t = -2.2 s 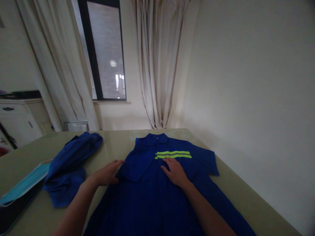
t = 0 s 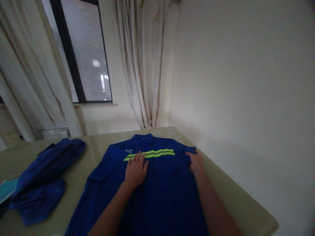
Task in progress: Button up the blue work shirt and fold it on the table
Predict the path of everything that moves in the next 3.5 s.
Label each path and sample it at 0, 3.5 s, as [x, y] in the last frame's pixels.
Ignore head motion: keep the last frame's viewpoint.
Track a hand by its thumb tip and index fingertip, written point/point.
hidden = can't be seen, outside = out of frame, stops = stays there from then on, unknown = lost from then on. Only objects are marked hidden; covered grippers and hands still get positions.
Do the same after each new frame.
blue work shirt with reflective stripes: [148, 184] [137, 189]
left hand: [146, 164]/[144, 157] [80, 192]/[80, 189]
right hand: [187, 146]/[192, 143] [169, 173]/[172, 169]

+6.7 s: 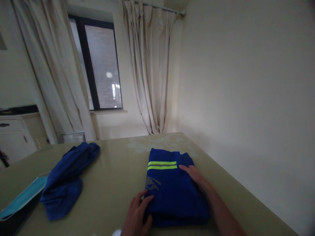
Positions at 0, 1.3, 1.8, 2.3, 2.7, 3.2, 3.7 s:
blue work shirt with reflective stripes: [173, 187] [161, 194] [165, 199] [177, 197] [177, 165] [180, 146] [180, 147]
blue work shirt with reflective stripes: [68, 176] [68, 176] [68, 176] [68, 176] [68, 176] [82, 163] [130, 191]
right hand: [178, 169]/[179, 170] [178, 175]/[176, 171] [190, 181]/[189, 176] [147, 219]/[154, 195] [162, 177]/[164, 165] [172, 158]/[174, 153] [158, 165]/[157, 162]

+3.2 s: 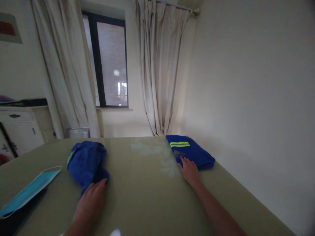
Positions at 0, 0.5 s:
blue work shirt with reflective stripes: [88, 164] [139, 203]
left hand: [103, 191]/[106, 183] [118, 182]/[117, 175]
right hand: [180, 165]/[181, 159] [166, 172]/[164, 167]

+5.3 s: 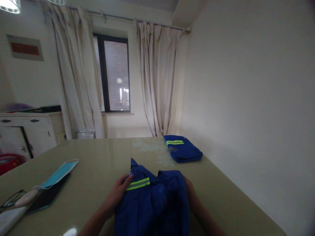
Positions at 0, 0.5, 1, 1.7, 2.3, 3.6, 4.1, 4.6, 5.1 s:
blue work shirt with reflective stripes: [154, 202] [157, 200] [156, 200] [146, 195] [146, 193] [158, 181] [155, 184] stops
left hand: [132, 174]/[135, 176] [117, 185]/[116, 188] [123, 183]/[126, 180] [113, 171]/[114, 170] [137, 191]/[132, 178] [127, 160]/[127, 162] [110, 151]/[108, 149] [115, 160]/[113, 156] [120, 157]/[123, 152]
right hand: [178, 181]/[172, 179] [210, 185]/[204, 180] [159, 180]/[157, 172] [174, 194]/[169, 180] [158, 167]/[159, 161] [146, 169]/[147, 163] stops

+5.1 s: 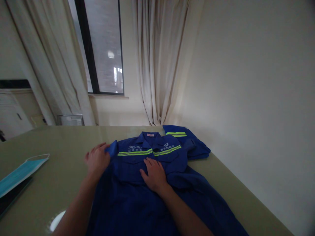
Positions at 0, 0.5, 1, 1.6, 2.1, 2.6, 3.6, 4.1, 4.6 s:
blue work shirt with reflective stripes: [151, 185] [152, 183] [138, 178] [130, 169] [130, 175] [135, 182] [130, 173] [127, 171] [131, 172]
left hand: [107, 153]/[112, 146] [150, 169]/[150, 163] [124, 156]/[127, 154] [144, 192]/[147, 185] [143, 201]/[147, 203] [143, 223]/[146, 223] [143, 194]/[149, 193] [135, 188]/[140, 185] [135, 191]/[138, 176]
right hand: [141, 170]/[143, 160] [162, 163]/[163, 150] [146, 170]/[149, 161] [155, 151]/[152, 150] [151, 175]/[150, 176] outside/[152, 228] [136, 144]/[140, 143] [134, 151]/[136, 143] [143, 174]/[144, 159]

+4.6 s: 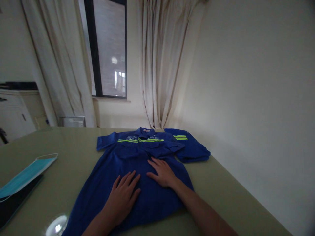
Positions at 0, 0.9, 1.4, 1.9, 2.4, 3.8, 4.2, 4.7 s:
left hand: [140, 190]/[142, 176] [142, 200]/[145, 200] [145, 202]/[150, 202] [147, 207]/[150, 204] [148, 200]/[149, 206] [146, 196]/[153, 194] [149, 199]/[152, 199] [145, 204]/[150, 204]
right hand: [147, 174]/[148, 161] [155, 191]/[153, 195] [153, 195]/[152, 195] [154, 198]/[154, 197] [154, 204]/[155, 205] [154, 201]/[152, 201] [154, 202]/[153, 203] [154, 204]/[152, 205]

